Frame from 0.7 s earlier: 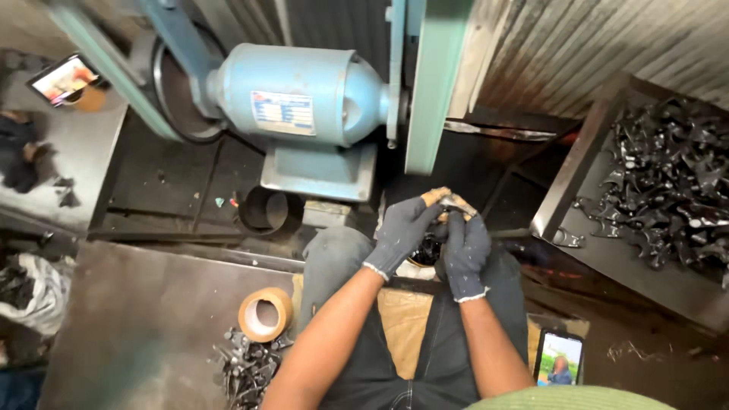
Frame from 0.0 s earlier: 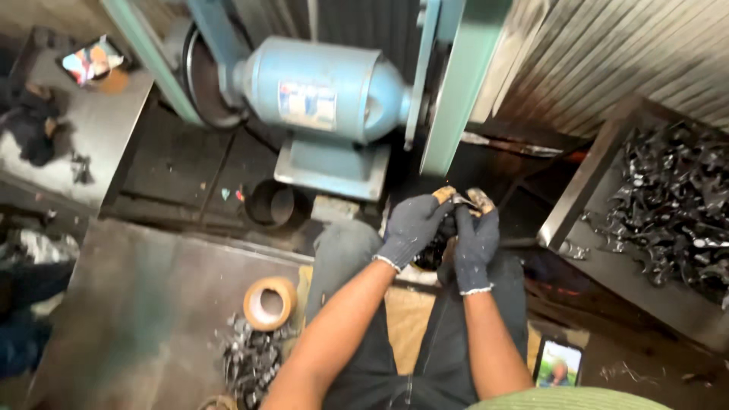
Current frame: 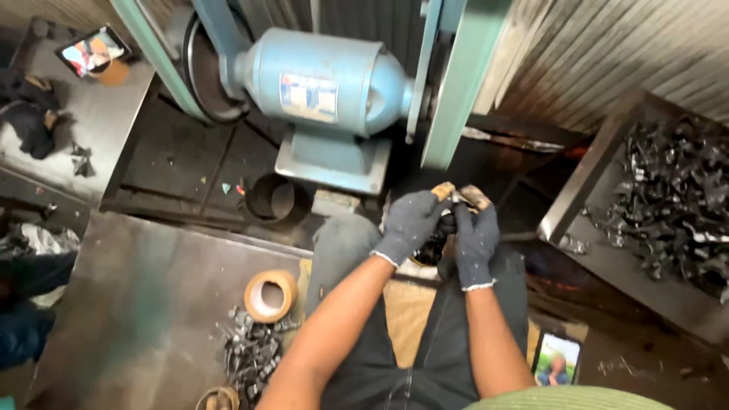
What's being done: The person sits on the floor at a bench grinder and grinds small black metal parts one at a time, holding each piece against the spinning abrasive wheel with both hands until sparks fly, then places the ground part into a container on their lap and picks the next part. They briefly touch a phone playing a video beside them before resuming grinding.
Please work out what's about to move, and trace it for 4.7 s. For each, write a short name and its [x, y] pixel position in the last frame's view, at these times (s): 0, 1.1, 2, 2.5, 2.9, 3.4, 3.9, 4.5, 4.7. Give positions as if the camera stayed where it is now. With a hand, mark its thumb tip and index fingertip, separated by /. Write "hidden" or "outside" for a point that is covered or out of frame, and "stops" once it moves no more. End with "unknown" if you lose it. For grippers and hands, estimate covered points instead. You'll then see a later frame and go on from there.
small black metal part: [458, 197] [437, 195] [434, 189] [453, 187] [431, 201] [425, 197] [433, 201] [425, 193] [430, 204]
left hand: [450, 201]/[434, 206] [427, 201]/[421, 202] [429, 191]/[421, 197] [446, 190]/[441, 197] [424, 195]/[427, 188] [418, 196]/[419, 205] [421, 206]/[418, 206] [419, 186]/[415, 193] [422, 204]/[422, 214]
right hand: [462, 202]/[469, 191] [442, 198]/[436, 201] [444, 193]/[438, 192] [462, 187]/[458, 185] [421, 218]/[436, 199] [420, 197]/[416, 186] [428, 212]/[426, 196] [419, 208]/[422, 187] [422, 216]/[419, 194]

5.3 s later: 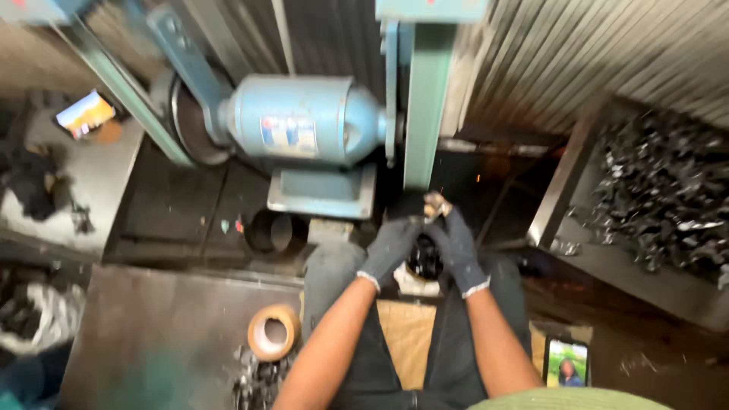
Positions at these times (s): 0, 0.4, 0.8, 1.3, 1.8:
left hand: [419, 221]/[419, 225] [427, 225]/[419, 234] [431, 209]/[436, 211] [430, 233]/[425, 220] [454, 244]/[451, 222]
right hand: [425, 224]/[429, 201] [443, 218]/[440, 200] [438, 197]/[442, 183] [511, 216]/[517, 200] [525, 217]/[534, 210]

